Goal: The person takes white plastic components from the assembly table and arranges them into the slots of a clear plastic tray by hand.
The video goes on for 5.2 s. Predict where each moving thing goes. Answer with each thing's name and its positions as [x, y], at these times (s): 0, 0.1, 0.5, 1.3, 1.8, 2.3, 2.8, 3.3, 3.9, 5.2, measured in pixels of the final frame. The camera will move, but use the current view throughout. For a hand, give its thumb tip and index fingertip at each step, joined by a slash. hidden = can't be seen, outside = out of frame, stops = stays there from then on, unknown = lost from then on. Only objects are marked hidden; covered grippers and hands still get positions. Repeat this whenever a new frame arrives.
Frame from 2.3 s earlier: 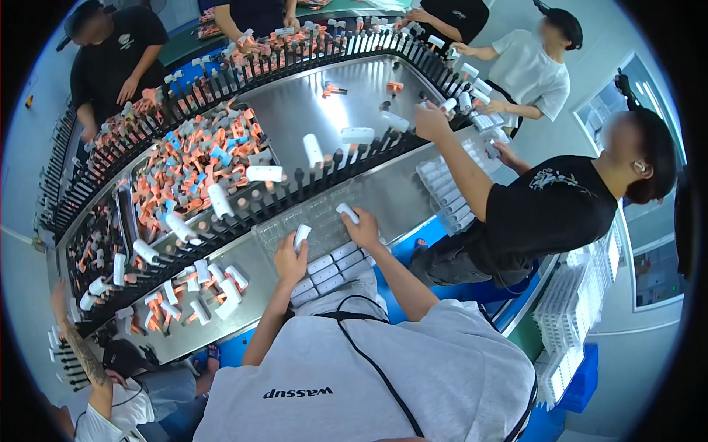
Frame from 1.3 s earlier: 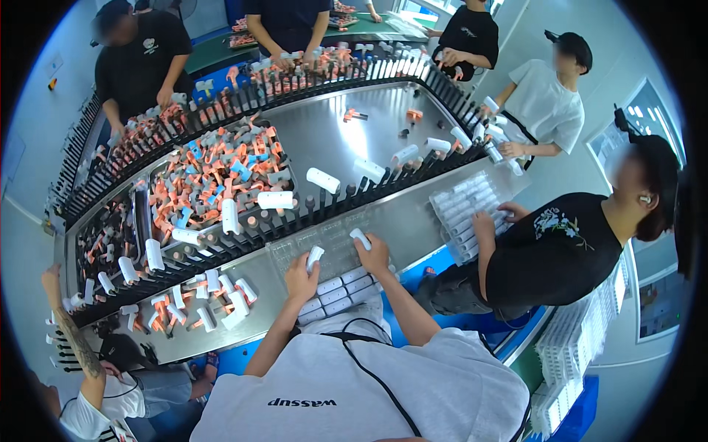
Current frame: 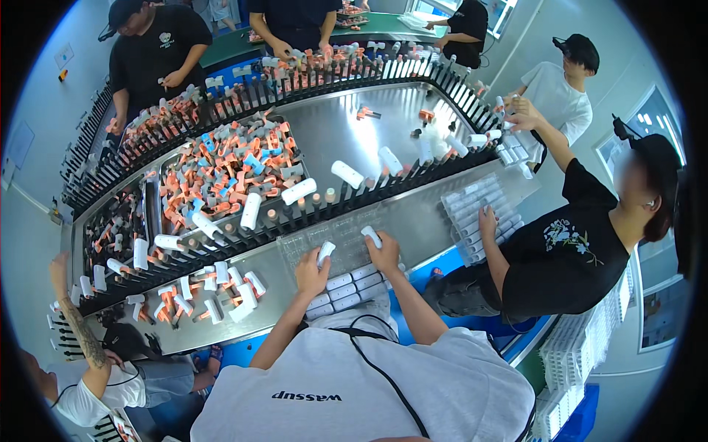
white plastic component: [372, 236] [372, 237] [371, 237] [372, 236] [370, 238] [371, 238] [371, 236] [371, 237] [375, 235] [324, 177]
right hand: [367, 238]/[372, 235] [367, 238]/[372, 236] [366, 238]/[372, 236] [366, 238]/[373, 234] [365, 239]/[371, 236] [366, 239]/[373, 236] [366, 238]/[372, 234] [365, 239]/[371, 235] [370, 235]/[377, 235] [314, 180]/[332, 153]

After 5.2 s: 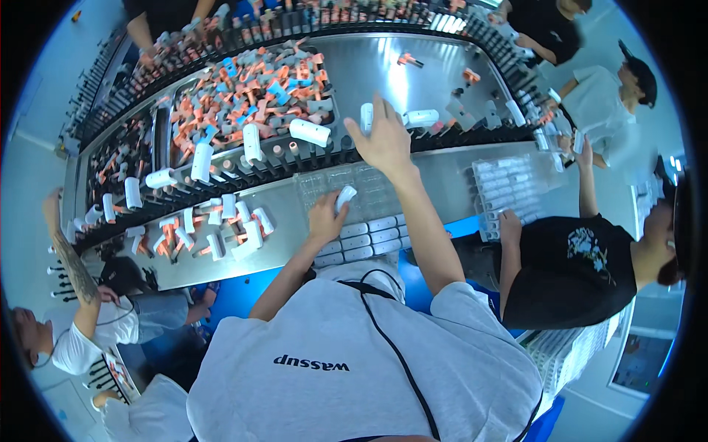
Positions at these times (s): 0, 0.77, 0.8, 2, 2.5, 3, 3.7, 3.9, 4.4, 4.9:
white plastic component: [345, 198] [327, 187] [331, 185] hidden hidden hidden hidden hidden hidden hidden
white plastic component: [367, 117] [267, 145] [267, 145] hidden hidden hidden hidden hidden hidden hidden
white plastic component: [354, 230] [351, 229] [352, 229] [285, 132] [221, 151] hidden hidden hidden hidden hidden
white plastic component: [329, 248] [329, 248] [329, 248] [329, 248] [329, 248] [332, 246] [316, 174] [285, 131] [223, 158] [181, 176]
white plastic component: hidden [409, 216] [409, 216] [409, 216] [409, 216] [409, 216] [407, 216] [415, 210] [401, 210] [412, 202]
left hand: [346, 204]/[339, 193] [331, 192]/[326, 182] [335, 191]/[328, 178] [279, 175]/[236, 152] [276, 207]/[255, 196] [333, 252]/[332, 244] [313, 188]/[310, 168] [279, 139]/[278, 121] [240, 168]/[218, 146] [373, 241]/[376, 230]
right hand: [353, 119]/[379, 92] [356, 233]/[355, 226] [356, 234]/[355, 226] [299, 136]/[273, 142] [236, 202]/[217, 170] [358, 238]/[354, 228] [412, 222]/[410, 211] [416, 214]/[419, 205] [406, 210]/[406, 202] [418, 194]/[408, 195]

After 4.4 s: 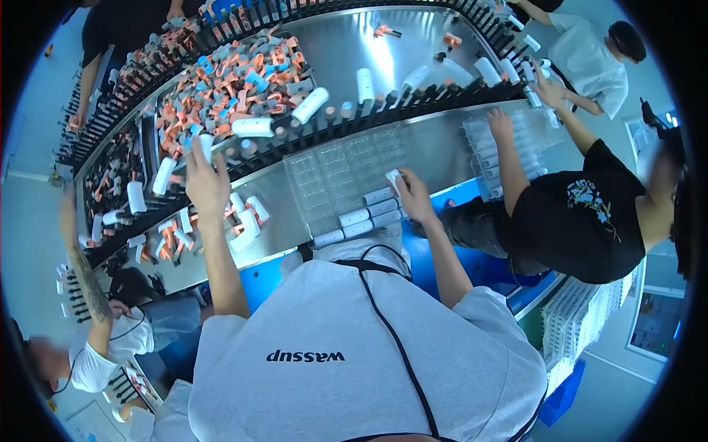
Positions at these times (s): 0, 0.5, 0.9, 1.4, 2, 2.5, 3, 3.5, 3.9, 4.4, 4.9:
white plastic component: [205, 149] [165, 174] hidden hidden hidden hidden hidden hidden hidden hidden hidden
white plastic component: [395, 180] [406, 170] [404, 174] [403, 174] [393, 186] stops
white plastic component: [378, 196] [378, 196] [380, 196] [380, 198] [362, 181] stops
left hand: [220, 156]/[195, 138] [367, 214]/[370, 203] [374, 210]/[375, 197] [377, 205]/[370, 196] [359, 188]/[356, 179] [364, 181]/[364, 170] [371, 186]/[366, 179] unknown
right hand: [399, 178]/[399, 170] [411, 161]/[401, 163] [411, 164]/[400, 167] [408, 168]/[401, 174] [385, 187]/[395, 178] stops

